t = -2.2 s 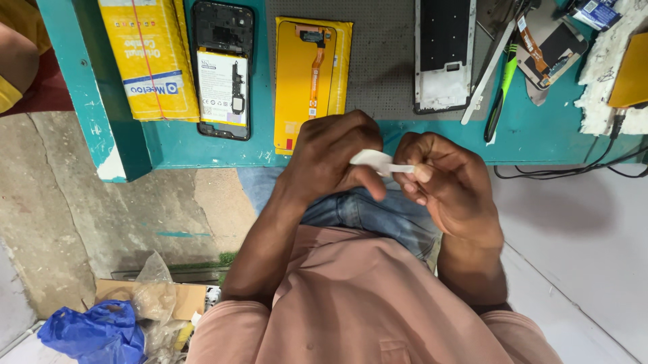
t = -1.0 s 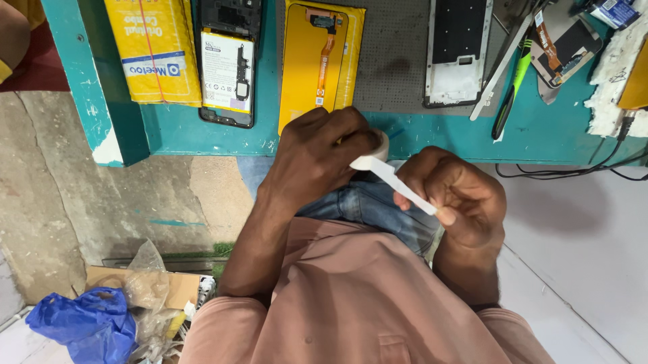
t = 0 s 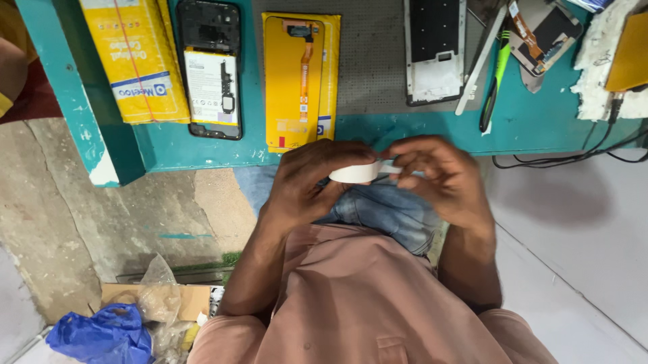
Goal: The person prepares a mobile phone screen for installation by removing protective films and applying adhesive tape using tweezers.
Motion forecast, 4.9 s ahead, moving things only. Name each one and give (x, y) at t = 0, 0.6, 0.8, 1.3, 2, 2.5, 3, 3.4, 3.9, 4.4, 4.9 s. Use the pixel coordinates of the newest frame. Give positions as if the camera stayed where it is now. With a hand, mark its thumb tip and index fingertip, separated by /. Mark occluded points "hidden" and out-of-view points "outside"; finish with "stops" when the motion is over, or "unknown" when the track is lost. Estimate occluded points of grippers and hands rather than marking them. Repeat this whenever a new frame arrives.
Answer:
white tape roll: (354, 173) (404, 171) (406, 172) (388, 176) (355, 172) (347, 173) (250, 148) (250, 156) (282, 156) (313, 152) (332, 138)
yellow phone screen with padded packet: (300, 83) (300, 83) (300, 83) (300, 83) (300, 83) (300, 83) (300, 83) (300, 83) (318, 69) (326, 65) (337, 50)
silver and black phone frame: (436, 42) (436, 42) (436, 42) (436, 42) (436, 42) (436, 42) (436, 42) outside outside stops
left hand: (356, 178)/(366, 158) (401, 183)/(408, 169) (414, 177)/(414, 166) (413, 187)/(408, 164) (379, 170)/(380, 159) (373, 168)/(375, 155) (272, 125)/(268, 122) (260, 135)/(261, 137) (285, 140)/(287, 138) (307, 135)/(316, 135) (325, 116)/(335, 115)
right hand: (403, 177)/(402, 151) (427, 167)/(431, 153) (432, 168)/(435, 157) (425, 179)/(431, 167) (392, 171)/(398, 159) (385, 166)/(388, 153) (339, 153)/(357, 99) (377, 98)/(417, 52) (336, 119)/(362, 66) (356, 87)/(371, 33) (363, 58)/(371, 2)

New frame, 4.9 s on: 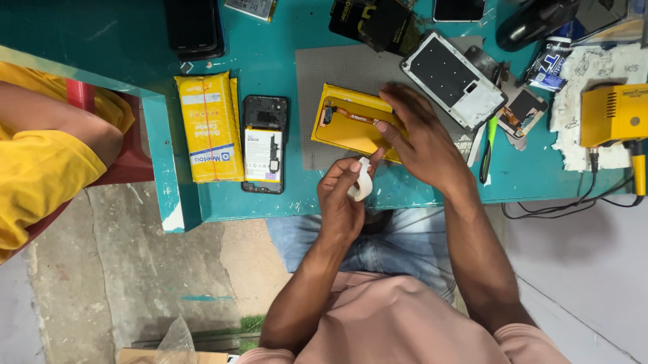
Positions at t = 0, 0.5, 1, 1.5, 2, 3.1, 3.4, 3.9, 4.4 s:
white tape roll: (359, 183) (337, 198) (331, 192) (341, 197) (350, 203) (357, 206) (359, 207) stops
left hand: (354, 167)/(361, 167) (353, 187)/(349, 182) (350, 186)/(348, 175) (368, 199)/(365, 194) (359, 186)/(363, 183) (366, 195)/(368, 191) (370, 195)/(371, 190) (374, 195)/(375, 191) (375, 197)/(376, 191)
right hand: (380, 127)/(384, 94) (391, 215)/(386, 167) (362, 181)/(361, 172) (383, 168)/(388, 165) (461, 216)/(467, 208) (451, 219)/(446, 213) (453, 218)/(450, 217) (458, 220)/(448, 217) (462, 221)/(469, 208)

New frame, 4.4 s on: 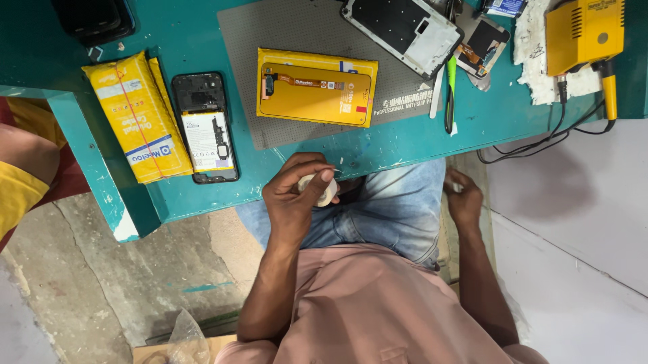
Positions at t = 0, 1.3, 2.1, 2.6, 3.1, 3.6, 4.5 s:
white tape roll: (318, 188) (344, 193) (371, 178) (371, 185) (391, 188) stops
left hand: (330, 174)/(331, 167) (349, 198)/(338, 185) (356, 186)/(373, 166) (374, 189)/(367, 168) (401, 202)/(385, 170) (397, 204)/(384, 173) (396, 203)/(384, 169)
right hand: (441, 176)/(447, 161) (378, 186)/(374, 184) (398, 165)/(399, 163) (395, 161)/(397, 161) (386, 149)/(388, 144) (383, 150)/(388, 145) (386, 160)/(394, 137)

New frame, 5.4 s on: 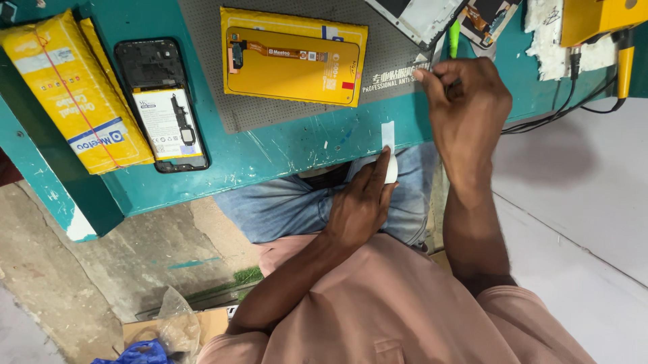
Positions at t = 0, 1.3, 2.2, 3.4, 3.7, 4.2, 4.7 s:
long metal tweezers: (440, 53) (516, 129) (469, 140) (436, 162) (431, 162) (431, 163) (437, 162)
left hand: (395, 186)/(384, 148) (399, 182)/(388, 143) (396, 181)/(383, 150) (398, 181)/(382, 146) (397, 182)/(381, 148) (398, 177)/(382, 143) (380, 170)/(380, 152)
right hand: (419, 73)/(440, 71) (571, 98)/(537, 108) (442, 147)/(463, 131) (400, 158)/(432, 148) (397, 158)/(426, 147) (397, 155)/(425, 147) (399, 154)/(433, 148)

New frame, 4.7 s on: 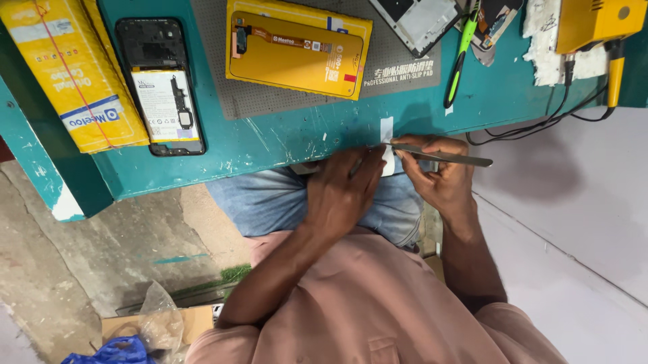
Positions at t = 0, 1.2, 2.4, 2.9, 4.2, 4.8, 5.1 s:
long metal tweezers: (439, 155) (438, 158) (441, 148) (466, 143) (433, 159) (471, 136) (465, 103)
left hand: (380, 164)/(382, 146) (383, 168)/(385, 128) (376, 149)/(384, 132) (376, 149)/(384, 130) (376, 148)/(383, 129) (376, 146)/(388, 127) (377, 174)/(364, 169)
right hand: (399, 150)/(433, 145) (398, 154)/(427, 149) (402, 152)/(429, 141) (421, 143)/(451, 136) (399, 158)/(423, 151) (426, 141)/(457, 123) (420, 131)/(437, 103)

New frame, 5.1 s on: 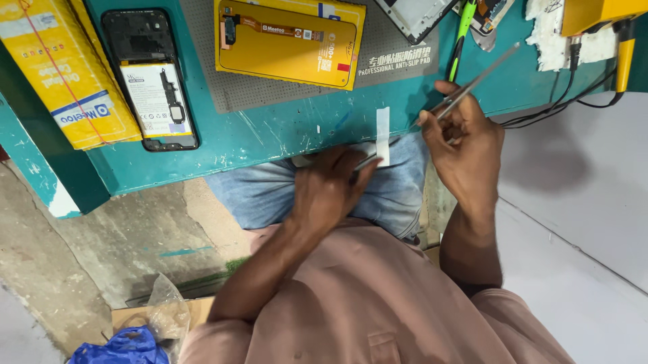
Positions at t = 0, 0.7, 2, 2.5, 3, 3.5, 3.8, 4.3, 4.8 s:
white tape roll: (383, 153) (384, 154) hidden (427, 162) (477, 117) (514, 74) (515, 61) stops
long metal tweezers: (470, 86) (430, 63) stops
left hand: (376, 162)/(363, 157) (388, 170)/(378, 153) (399, 117)/(371, 108) (389, 121)/(380, 109) (394, 145)/(394, 108) (395, 140)/(395, 107) (386, 145)/(385, 109) (379, 146)/(379, 116) (377, 147)/(376, 117)
right hand: (422, 116)/(439, 85) (386, 156)/(397, 147) (382, 151)/(383, 162) (424, 163)/(419, 174) (451, 122)/(493, 111) (495, 62)/(526, 46) (483, 64)/(517, 48) (404, 142)/(400, 133) (400, 139)/(394, 132)

